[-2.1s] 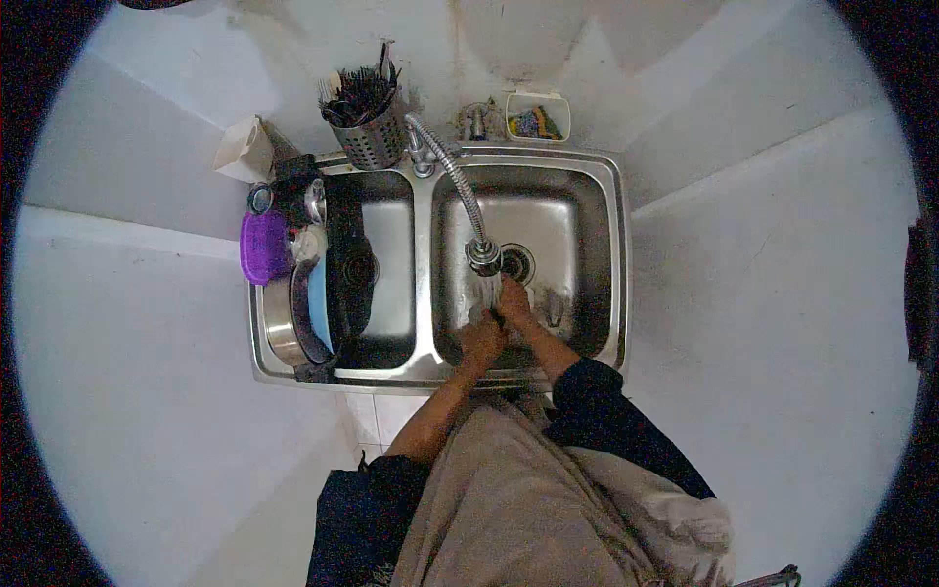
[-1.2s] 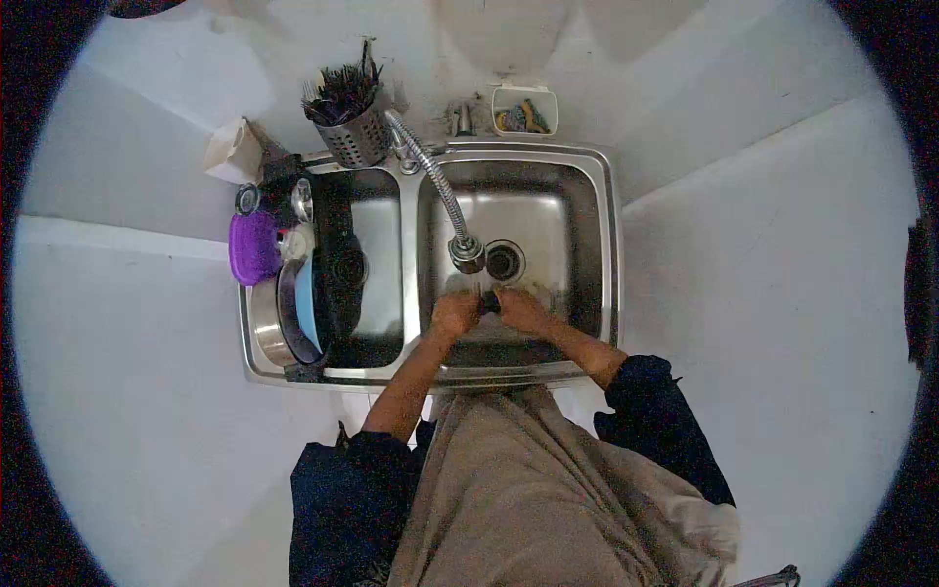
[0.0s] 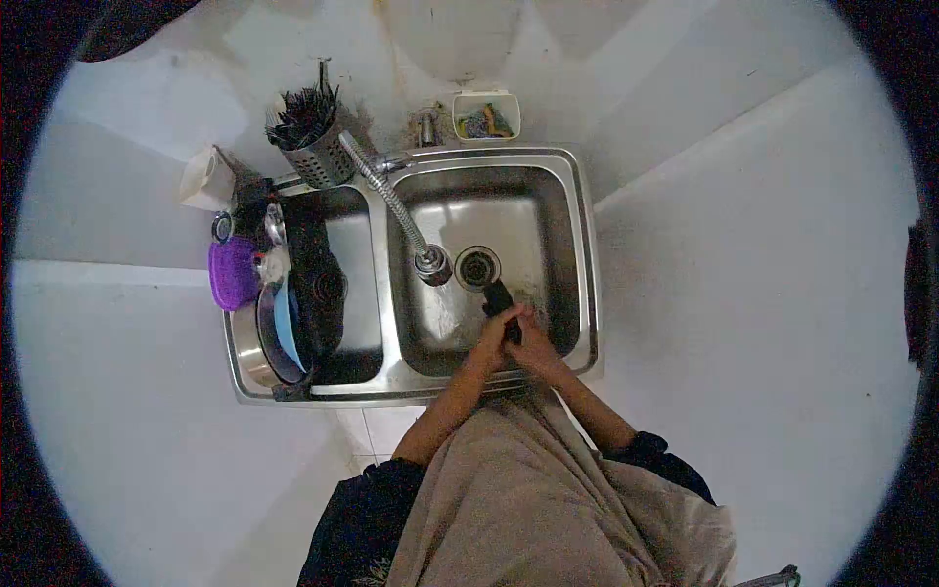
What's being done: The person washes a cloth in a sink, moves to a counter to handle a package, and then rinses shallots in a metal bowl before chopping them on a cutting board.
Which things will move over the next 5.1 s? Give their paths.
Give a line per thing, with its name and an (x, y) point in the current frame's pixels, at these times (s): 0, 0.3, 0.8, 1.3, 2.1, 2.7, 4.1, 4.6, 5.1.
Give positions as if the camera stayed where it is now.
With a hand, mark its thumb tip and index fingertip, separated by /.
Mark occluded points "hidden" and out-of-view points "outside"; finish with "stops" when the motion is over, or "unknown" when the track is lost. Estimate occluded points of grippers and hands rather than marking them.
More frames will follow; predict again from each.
dark cloth: (502, 308) (512, 306) (518, 312) (535, 307) (470, 338) (377, 326) (383, 316) (380, 322) (365, 344)
left hand: (515, 306)/(523, 309) (523, 318)/(528, 318) (505, 323)/(501, 311) (526, 299)/(523, 288) (458, 362)/(452, 333) (390, 344)/(369, 333) (396, 335)/(377, 325) (394, 338)/(375, 332) (384, 356)/(366, 349)
right hand: (506, 335)/(516, 306) (539, 307)/(537, 284) (525, 318)/(520, 300) (527, 318)/(529, 315) (485, 225)/(485, 217) (432, 298)/(433, 294) (459, 292)/(451, 281) (460, 230)/(466, 217) (410, 149)/(408, 140)

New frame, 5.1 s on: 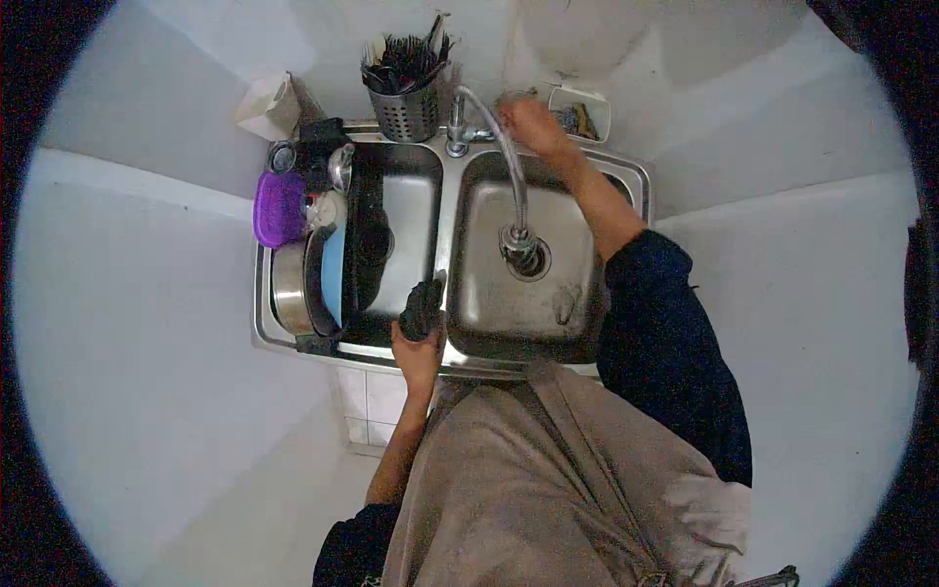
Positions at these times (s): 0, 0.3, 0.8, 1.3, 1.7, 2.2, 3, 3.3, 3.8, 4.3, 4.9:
dark cloth: (421, 310) (438, 308) (506, 318) (538, 296) (547, 296) (571, 305) (535, 305) (544, 289) (564, 205) (489, 240) (536, 207)
left hand: (439, 326)/(421, 315) (450, 329)/(438, 317) (509, 324)/(513, 330) (553, 324)/(544, 315) (559, 321)/(555, 324) (578, 315)/(582, 325) (544, 322)/(526, 309) (529, 317)/(517, 295) (461, 271)/(437, 250) (461, 271)/(438, 248) (464, 266)/(440, 242)
right hand: (508, 127)/(506, 117) (534, 155)/(531, 137) (553, 304)/(535, 304) (528, 293)/(544, 273) (554, 276)/(546, 272) (556, 266)/(553, 260) (533, 282)/(542, 266) (542, 285)/(553, 259) (551, 201)/(566, 188) (477, 255)/(474, 236) (547, 218)/(554, 203)

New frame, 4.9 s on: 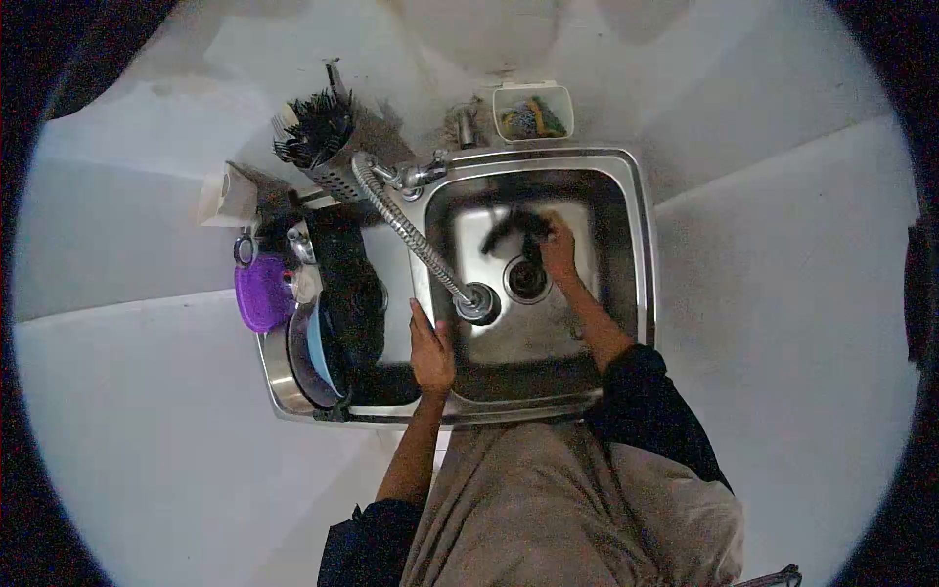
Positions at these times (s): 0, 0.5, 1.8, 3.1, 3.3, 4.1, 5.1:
dark cloth: (518, 227) (451, 230) (569, 279) (566, 236) (549, 223) (546, 312) (504, 334)
right hand: (533, 237)/(537, 218) (439, 245)/(447, 216) (569, 288)/(568, 273) (559, 247)/(570, 229) (526, 224)/(538, 204) (547, 331)/(533, 321) (487, 339)/(490, 322)

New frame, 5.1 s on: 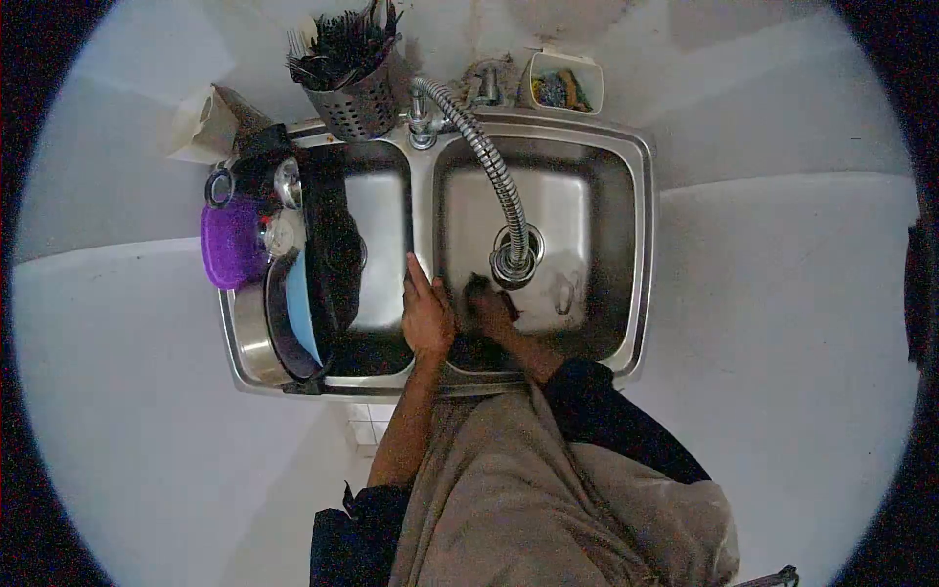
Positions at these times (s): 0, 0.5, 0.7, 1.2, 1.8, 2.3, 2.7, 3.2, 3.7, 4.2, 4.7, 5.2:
dark cloth: (487, 299) (535, 288) (562, 291) (579, 306) (554, 269) (567, 302) (576, 288) (557, 311) (554, 307) (538, 316) (566, 287) (542, 353)
left hand: (438, 282)/(407, 256) (448, 290)/(419, 271) (526, 297)/(527, 290) (575, 297)/(587, 291) (564, 294)/(552, 288) (545, 289)/(552, 285) (564, 281)/(558, 269) (563, 293)/(572, 290) (549, 323)/(539, 313) (528, 311)/(533, 293) (548, 307)/(556, 299) (558, 331)/(552, 302)
right hand: (470, 304)/(473, 286) (548, 277)/(534, 258) (578, 294)/(572, 264) (606, 273)/(572, 264) (534, 236)/(542, 231) (587, 249)/(584, 252) (567, 251)/(576, 232) (606, 323)/(615, 287) (569, 320)/(560, 298) (531, 341)/(526, 328) (550, 332)/(562, 308) (567, 339)/(546, 317)

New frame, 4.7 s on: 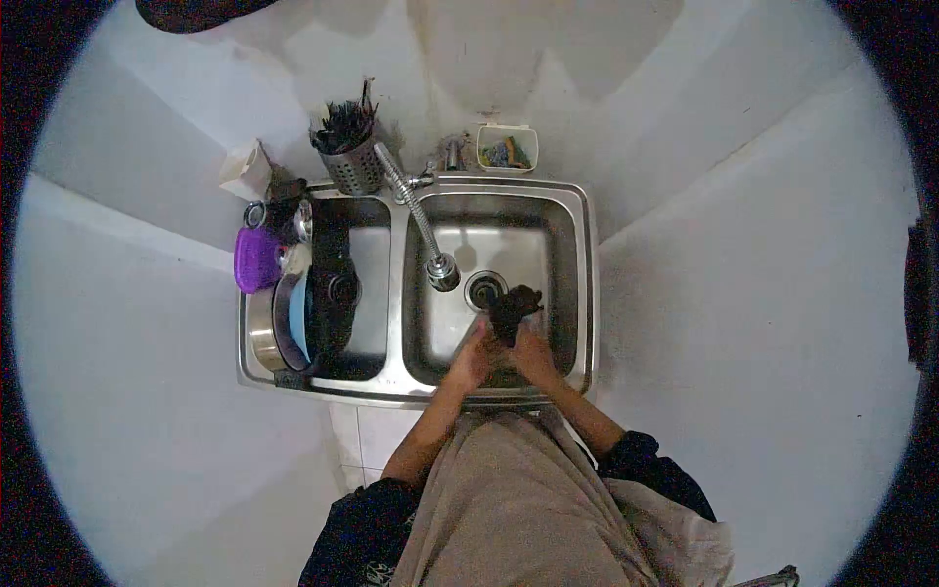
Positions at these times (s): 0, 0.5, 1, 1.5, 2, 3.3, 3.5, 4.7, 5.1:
dark cloth: (511, 311) (485, 363) (486, 331) (480, 340) (421, 335) (373, 357) (365, 354) (369, 350) (374, 348)
left hand: (489, 322)/(502, 322) (501, 345)/(500, 326) (482, 333)/(478, 327) (473, 336)/(476, 324) (428, 352)/(416, 340) (391, 369)/(383, 360) (384, 366)/(376, 359) (389, 363)/(383, 357) (395, 360)/(388, 351)
right hand: (499, 351)/(512, 333) (507, 350)/(479, 323) (486, 346)/(487, 329) (465, 355)/(470, 343) (540, 294)/(540, 286) (456, 299)/(460, 287) (443, 304)/(438, 302) (444, 306)/(438, 290) (471, 259)/(477, 259)

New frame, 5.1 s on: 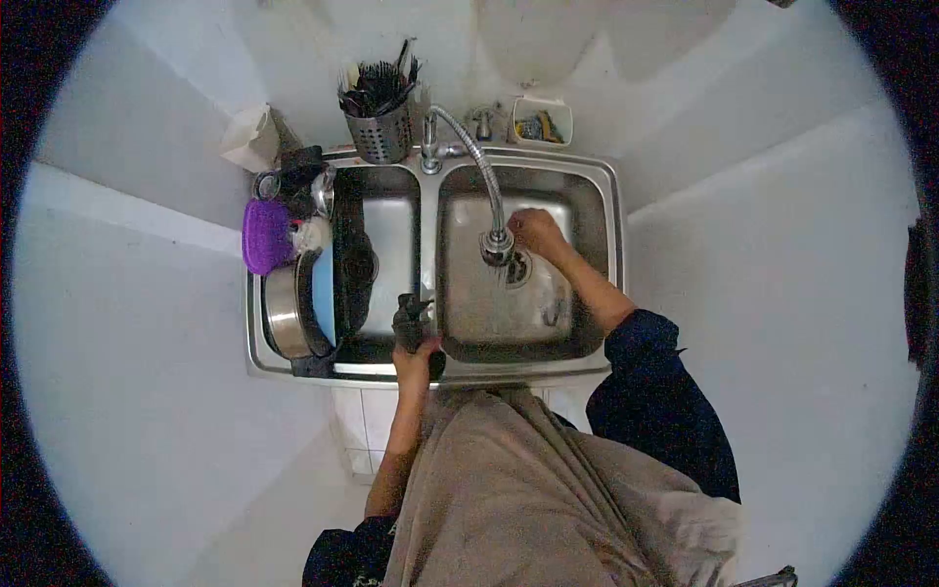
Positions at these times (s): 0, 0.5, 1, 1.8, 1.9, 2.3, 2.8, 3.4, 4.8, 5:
dark cloth: (412, 327) (426, 327) (442, 321) (479, 347) (479, 349) (510, 353) (526, 431) (542, 583) outside outside
left hand: (437, 339)/(427, 330) (451, 335)/(437, 325) (466, 330)/(453, 322) (486, 339)/(488, 341) (484, 339)/(489, 343) (514, 350)/(536, 360) (527, 427)/(531, 418) outside/(536, 583) outside outside
right hand: (508, 232)/(512, 232) (474, 138)/(473, 131) (608, 147)/(601, 147) (539, 293)/(536, 276) (540, 308)/(541, 290) (537, 328)/(519, 315) (559, 430)/(561, 422) outside outside outside

